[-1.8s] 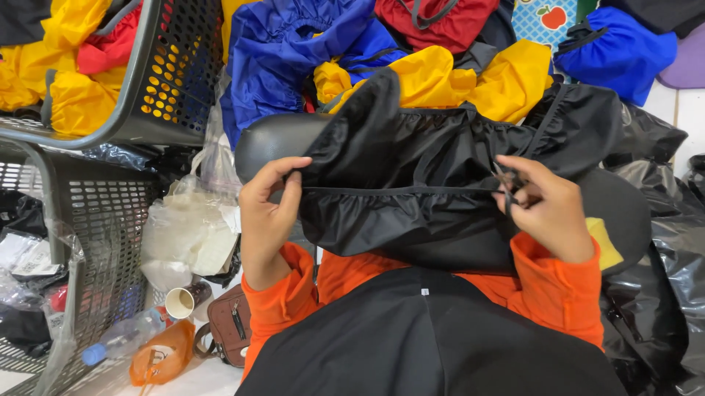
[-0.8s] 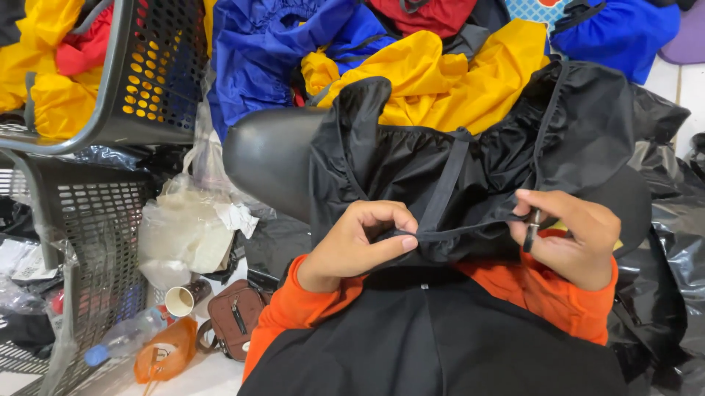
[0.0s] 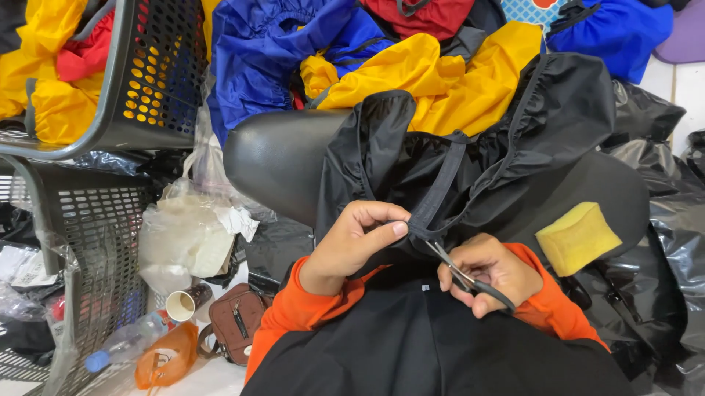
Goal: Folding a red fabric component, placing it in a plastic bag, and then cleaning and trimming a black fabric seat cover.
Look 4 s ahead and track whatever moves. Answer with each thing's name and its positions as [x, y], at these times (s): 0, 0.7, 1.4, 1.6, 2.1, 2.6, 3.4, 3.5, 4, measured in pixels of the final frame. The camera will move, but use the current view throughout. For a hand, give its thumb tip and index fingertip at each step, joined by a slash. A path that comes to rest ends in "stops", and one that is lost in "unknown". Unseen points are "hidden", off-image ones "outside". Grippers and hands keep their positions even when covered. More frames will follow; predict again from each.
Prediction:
black-handled scissors: [463, 277] [460, 276] [459, 274] [477, 295] [500, 245] [500, 245] [485, 234] [488, 234] [498, 238]
left hand: [403, 226]/[417, 229] [406, 226]/[421, 224] [405, 226]/[420, 224] [405, 227]/[415, 229] [413, 235]/[423, 235] [416, 230]/[428, 239] [402, 235]/[411, 250] [401, 231]/[408, 248] [420, 214]/[424, 229]
right hand: [473, 316]/[442, 292] [465, 311]/[438, 289] [466, 311]/[442, 293] [504, 336]/[458, 307] [464, 249]/[478, 223] [472, 219]/[485, 214] [467, 224]/[467, 208] [468, 226]/[469, 210] [454, 229]/[467, 204]

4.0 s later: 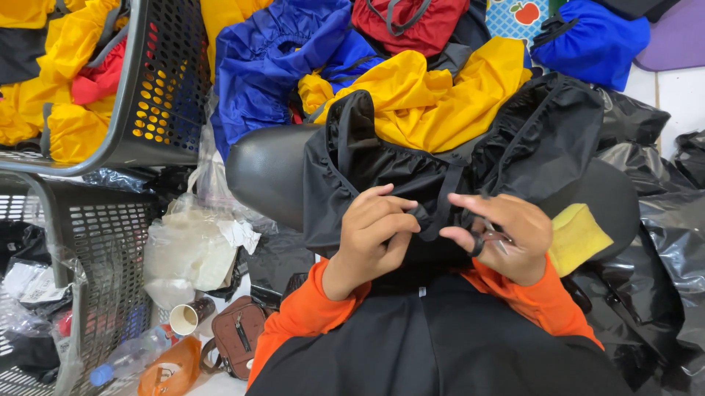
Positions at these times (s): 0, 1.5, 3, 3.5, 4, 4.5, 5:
black fabric seat cover: [454, 178] [449, 185] [457, 192] [456, 192] [458, 192] [458, 192] [451, 204]
black-handled scissors: [487, 235] [454, 237] [459, 239] [457, 234] [456, 233] [460, 235] [508, 185]
left hand: [412, 215]/[416, 229] [407, 227]/[400, 214] [415, 231]/[413, 217] [413, 228]/[410, 214] [413, 228]/[409, 214] [415, 229]/[412, 215] [404, 254]/[413, 247]
right hand: [445, 228]/[456, 204] [437, 246]/[450, 224] [449, 245]/[458, 231] [455, 239]/[461, 226] [450, 240]/[456, 226] [445, 242]/[461, 224] [486, 187]/[499, 160]

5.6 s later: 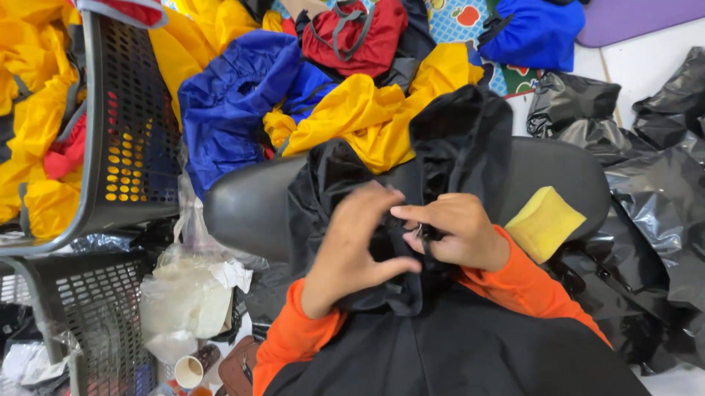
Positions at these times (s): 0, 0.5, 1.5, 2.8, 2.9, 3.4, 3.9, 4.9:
black fabric seat cover: [413, 192] [402, 213] [406, 201] [419, 238] [419, 239] [430, 236] [452, 236] [425, 218]
black-handled scissors: [423, 232] [473, 155] [582, 175] [554, 167] [555, 168] [586, 170] [655, 169] [592, 183]
left hand: [418, 264]/[401, 208] [386, 235]/[394, 231] [258, 231]/[267, 210] [384, 222]/[383, 236] [384, 223]/[384, 237] [393, 225]/[381, 218] [399, 240]/[411, 235] [388, 232]/[383, 169]
right hand: [406, 232]/[399, 207] [454, 173]/[480, 160] [548, 179]/[553, 190] [535, 177]/[532, 190] [536, 178]/[533, 190] [572, 182]/[564, 191] [625, 173]/[615, 183] [537, 179]/[549, 165]

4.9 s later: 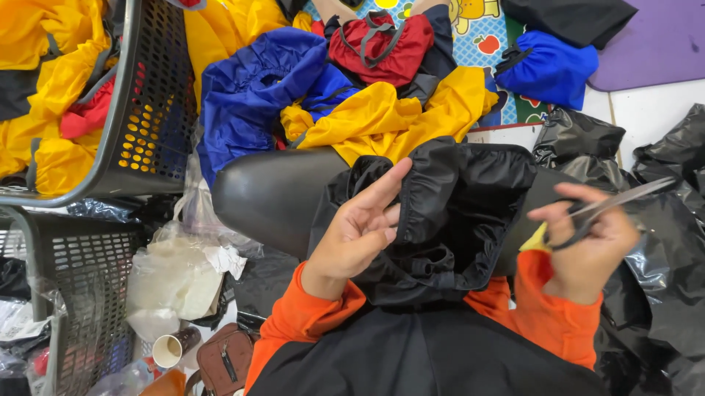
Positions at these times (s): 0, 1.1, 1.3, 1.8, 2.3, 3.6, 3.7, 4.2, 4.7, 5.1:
black fabric seat cover: [435, 220] [423, 216] [439, 207] [451, 221] [461, 224] [450, 224] [444, 218] [422, 207] [417, 201] [416, 201]
black-handled scissors: [597, 209] [498, 211] [550, 203] [618, 199] [634, 197] [649, 221] [621, 228] [464, 228] [461, 272] [435, 250]
left hand: [398, 229]/[402, 167] [424, 228]/[410, 162] [458, 258]/[427, 192] [430, 217]/[434, 208] [427, 237]/[428, 201] [403, 230]/[406, 227] [408, 233]/[403, 230] [412, 217]/[411, 199] [407, 222]/[401, 199] [404, 221]/[399, 205]
right hand: [546, 199]/[558, 188] [441, 216]/[462, 197] [489, 190]/[516, 183] [565, 176]/[586, 177] [604, 170]/[618, 174] [647, 183]/[654, 185] [598, 213]/[593, 198] [435, 235]/[441, 217] [425, 279]/[444, 240] [423, 262]/[440, 245]

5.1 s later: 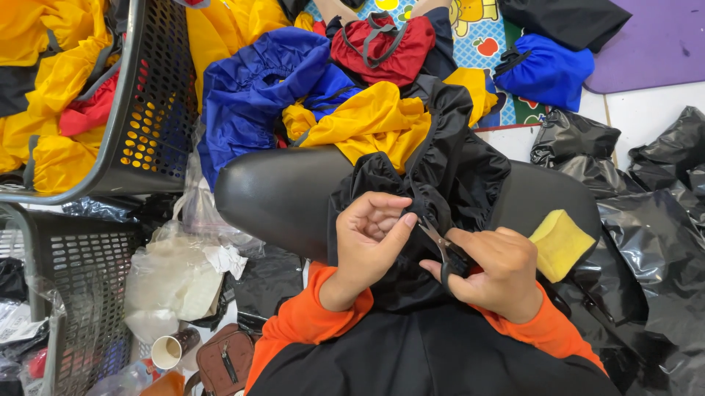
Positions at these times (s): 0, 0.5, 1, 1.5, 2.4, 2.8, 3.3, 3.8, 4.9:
black-handled scissors: [443, 246] [443, 244] [443, 242] [443, 240] [447, 237] [448, 236] [449, 235] [450, 235] [544, 301]
left hand: [412, 217]/[408, 201] [416, 219]/[410, 203] [422, 220]/[414, 203] [421, 220]/[411, 204] [426, 221]/[420, 209] [426, 217]/[426, 211] [426, 217]/[425, 211] [424, 217]/[428, 213] [389, 196]/[380, 181]
right hand: [431, 258]/[448, 241] [427, 256]/[445, 239] [426, 251]/[442, 237] [424, 247]/[440, 234] [425, 244]/[445, 231] [432, 241]/[450, 231] [433, 243]/[452, 233] [435, 243]/[452, 232] [530, 325]/[563, 314]

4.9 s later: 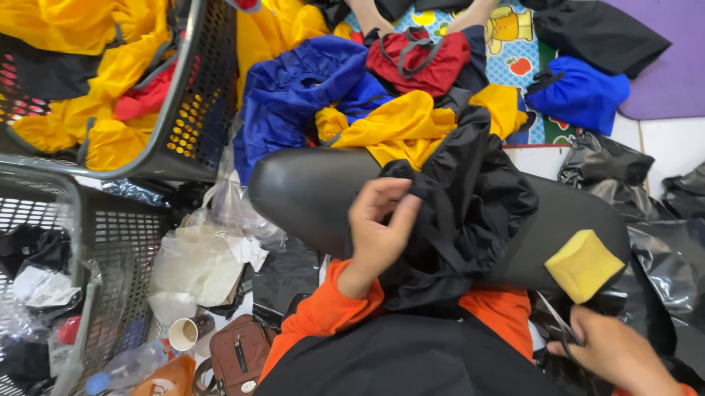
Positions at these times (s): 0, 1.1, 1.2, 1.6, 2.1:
black fabric seat cover: [452, 215] [439, 221] [439, 215] [431, 230] [446, 234]
left hand: [417, 200]/[409, 186] [441, 265]/[434, 242] [446, 268]/[439, 242] [434, 279]/[433, 246] [318, 236]/[287, 168]
right hand: [546, 348]/[582, 340] [535, 319]/[532, 323] [531, 281]/[525, 271] [460, 165]/[437, 140] [608, 230]/[613, 209]

